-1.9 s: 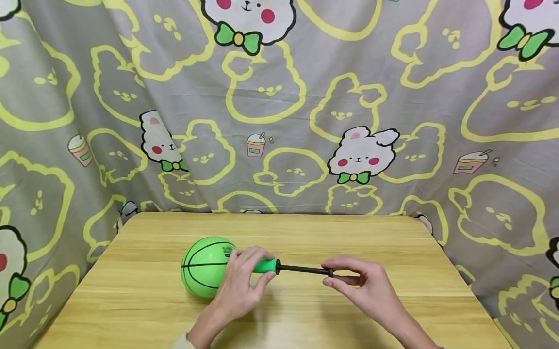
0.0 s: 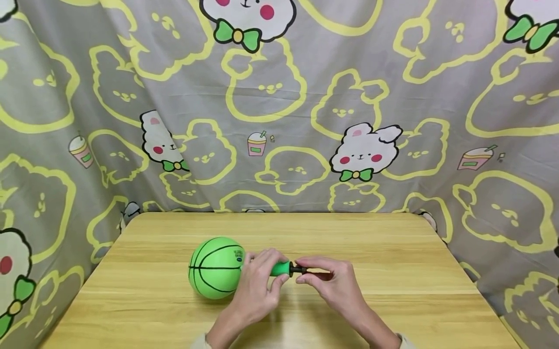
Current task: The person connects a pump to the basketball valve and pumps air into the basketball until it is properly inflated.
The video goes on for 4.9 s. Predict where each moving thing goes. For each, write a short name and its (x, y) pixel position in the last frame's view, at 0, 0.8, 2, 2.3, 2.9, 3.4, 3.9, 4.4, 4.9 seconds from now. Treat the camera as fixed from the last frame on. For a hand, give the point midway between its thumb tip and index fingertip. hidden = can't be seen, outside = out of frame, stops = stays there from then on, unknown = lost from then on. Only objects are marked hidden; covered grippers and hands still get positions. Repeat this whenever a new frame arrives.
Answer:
small green basketball: (218, 268) (230, 257) (232, 259) (233, 259) (234, 259) stops
green hand pump with black plunger: (276, 269) (285, 260) (287, 261) (286, 263) (288, 266) (290, 265) (291, 264) stops
left hand: (289, 273) (250, 253) (247, 257) (248, 257) stops
right hand: (298, 273) (310, 264) (277, 263) (267, 264) (261, 263) (262, 265) (264, 266) stops

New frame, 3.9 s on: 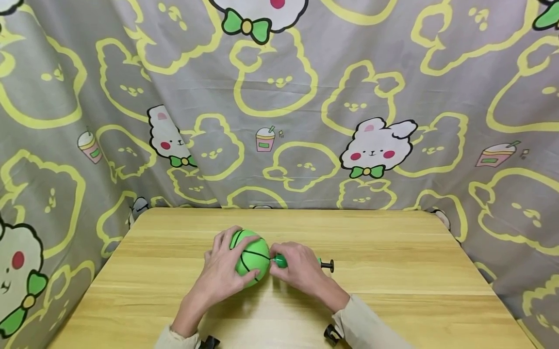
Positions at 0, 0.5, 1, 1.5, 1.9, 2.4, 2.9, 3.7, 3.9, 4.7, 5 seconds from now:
green hand pump with black plunger: (300, 263) (303, 264) (304, 264) (305, 264) (307, 266) (304, 267) (307, 269) (310, 271) (312, 270) (337, 270) (337, 271)
right hand: (273, 265) (275, 266) (276, 267) (278, 267) (278, 267) (275, 266) (278, 267) (280, 269) (282, 268) (313, 262) (314, 263)

